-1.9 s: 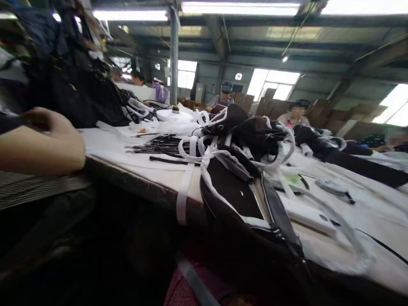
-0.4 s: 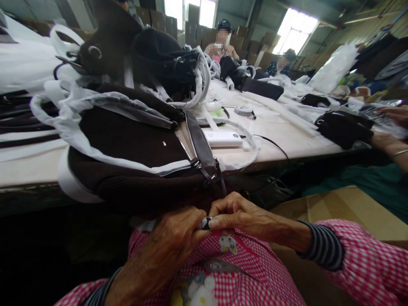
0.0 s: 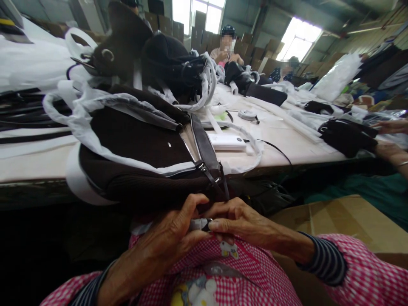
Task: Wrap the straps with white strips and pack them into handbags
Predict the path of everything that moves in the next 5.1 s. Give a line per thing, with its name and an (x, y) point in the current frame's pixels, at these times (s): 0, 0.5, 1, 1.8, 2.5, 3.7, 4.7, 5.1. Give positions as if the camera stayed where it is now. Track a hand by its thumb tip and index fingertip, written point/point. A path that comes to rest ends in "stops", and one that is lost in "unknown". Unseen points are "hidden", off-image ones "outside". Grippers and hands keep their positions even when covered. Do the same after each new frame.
dark buckled strap with white wrapping: (205, 224) (208, 213) (199, 219) (191, 222) (189, 235) (204, 230) (215, 239) (215, 235)
left hand: (205, 232)/(207, 203) (191, 233)/(198, 229) (192, 226)/(199, 224) (190, 224)/(193, 234) (183, 241)/(190, 244) (196, 232)/(204, 240) (211, 245)/(217, 258) (214, 245)/(215, 223)
right hand: (210, 225)/(206, 231) (214, 210)/(219, 221) (204, 216)/(200, 228) (194, 219)/(192, 226) (195, 232)/(189, 234) (214, 231)/(213, 241) (223, 234)/(220, 242) (220, 230)/(218, 236)

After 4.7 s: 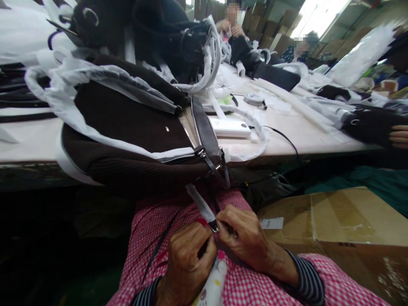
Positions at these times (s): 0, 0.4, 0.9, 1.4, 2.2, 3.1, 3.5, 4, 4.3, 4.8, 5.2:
dark buckled strap with white wrapping: (213, 225) (213, 222) (204, 211) (204, 201) (192, 225) (193, 236) (194, 229) (194, 223) (196, 239) (197, 230) (193, 221)
left hand: (209, 231)/(215, 244) (212, 231)/(214, 210) (207, 217)/(205, 209) (194, 210)/(205, 204) (191, 242)/(200, 184) (192, 252)/(202, 235) (201, 235)/(197, 238) (199, 231)/(200, 223) (194, 247)/(188, 254) (202, 244)/(202, 240) (199, 237)/(201, 216)
right hand: (221, 221)/(219, 229) (218, 217)/(217, 223) (212, 222)/(208, 207) (220, 202)/(220, 206) (210, 225)/(215, 221) (220, 224)/(222, 241) (210, 254)/(211, 236) (208, 233)/(216, 239) (211, 238)/(210, 244) (204, 239)/(204, 235) (198, 231)/(202, 224)

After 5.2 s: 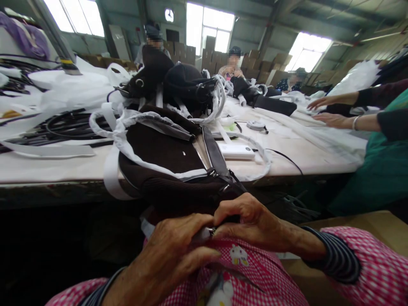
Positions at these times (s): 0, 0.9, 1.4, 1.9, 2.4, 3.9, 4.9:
dark buckled strap with white wrapping: (208, 232) (201, 218) (202, 216) (199, 217) (189, 228) (190, 221) (187, 227)
left hand: (214, 248)/(215, 230) (198, 238)/(205, 216) (200, 227)/(201, 223) (184, 235)/(188, 232) (185, 241)/(191, 236) (185, 233)/(188, 233) (186, 235)/(185, 245)
right hand: (214, 237)/(217, 234) (209, 216)/(215, 220) (209, 207)/(219, 221) (204, 213)/(212, 227) (193, 234)/(189, 245) (193, 221)/(195, 233) (191, 232)/(189, 239)

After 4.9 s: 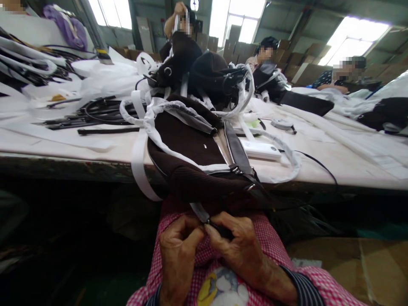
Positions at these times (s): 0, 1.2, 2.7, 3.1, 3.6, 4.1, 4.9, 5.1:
dark buckled strap with white wrapping: (207, 220) (225, 203) (234, 191) (240, 194) (240, 196) (229, 220) (221, 222) (222, 215)
left hand: (205, 228)/(205, 238) (227, 211)/(230, 190) (235, 206)/(232, 188) (239, 211)/(239, 194) (238, 211)/(237, 196) (222, 230)/(223, 218) (223, 229)/(230, 216) (222, 224)/(230, 211)
right hand: (211, 226)/(208, 232) (228, 206)/(223, 197) (243, 203)/(236, 212) (249, 201)/(249, 211) (252, 204)/(249, 210) (240, 235)/(228, 222) (232, 224)/(236, 233) (231, 216)/(239, 228)

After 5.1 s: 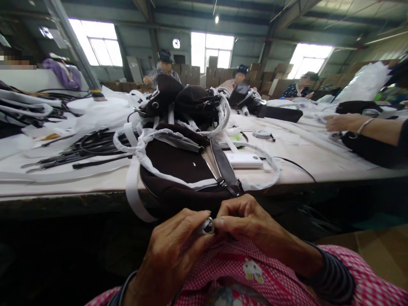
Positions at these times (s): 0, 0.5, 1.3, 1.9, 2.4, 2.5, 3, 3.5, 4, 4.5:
dark buckled strap with white wrapping: (208, 226) (205, 228) (202, 230) (199, 230) (188, 246) (187, 246) (179, 244) (179, 247) (181, 250) (181, 253)
left hand: (209, 235)/(214, 221) (215, 243)/(213, 218) (208, 235)/(211, 228) (205, 242)/(206, 225) (187, 255)/(192, 278) (187, 256)/(193, 271) (179, 252)/(184, 259) (180, 252)/(187, 261) (180, 257)/(187, 264) (178, 262)/(180, 254)
right hand: (215, 225)/(224, 237) (212, 226)/(223, 241) (205, 230)/(220, 243) (207, 229)/(216, 245) (204, 252)/(194, 259) (203, 254)/(192, 259) (195, 264)/(187, 278) (204, 280)/(185, 272) (193, 265)/(187, 269) (190, 253)/(204, 271)

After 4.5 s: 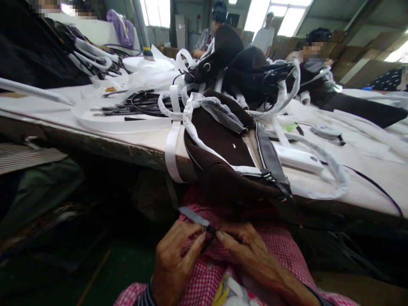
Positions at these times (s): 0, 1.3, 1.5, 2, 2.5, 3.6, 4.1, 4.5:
dark buckled strap with white wrapping: (208, 226) (276, 226) (291, 230) (292, 231) (287, 232) (276, 232) (261, 227) (259, 215)
left hand: (203, 233)/(206, 226) (275, 233)/(274, 205) (288, 240)/(289, 211) (301, 243)/(293, 236) (282, 239)/(289, 231) (273, 221)/(264, 234) (267, 212)/(257, 225) (249, 226)/(261, 227)
right hand: (218, 231)/(228, 252) (295, 231)/(282, 216) (309, 234)/(292, 228) (306, 237)/(299, 237) (315, 235)/(319, 249) (299, 228)/(300, 241) (284, 243)/(273, 226) (267, 222)/(265, 221)

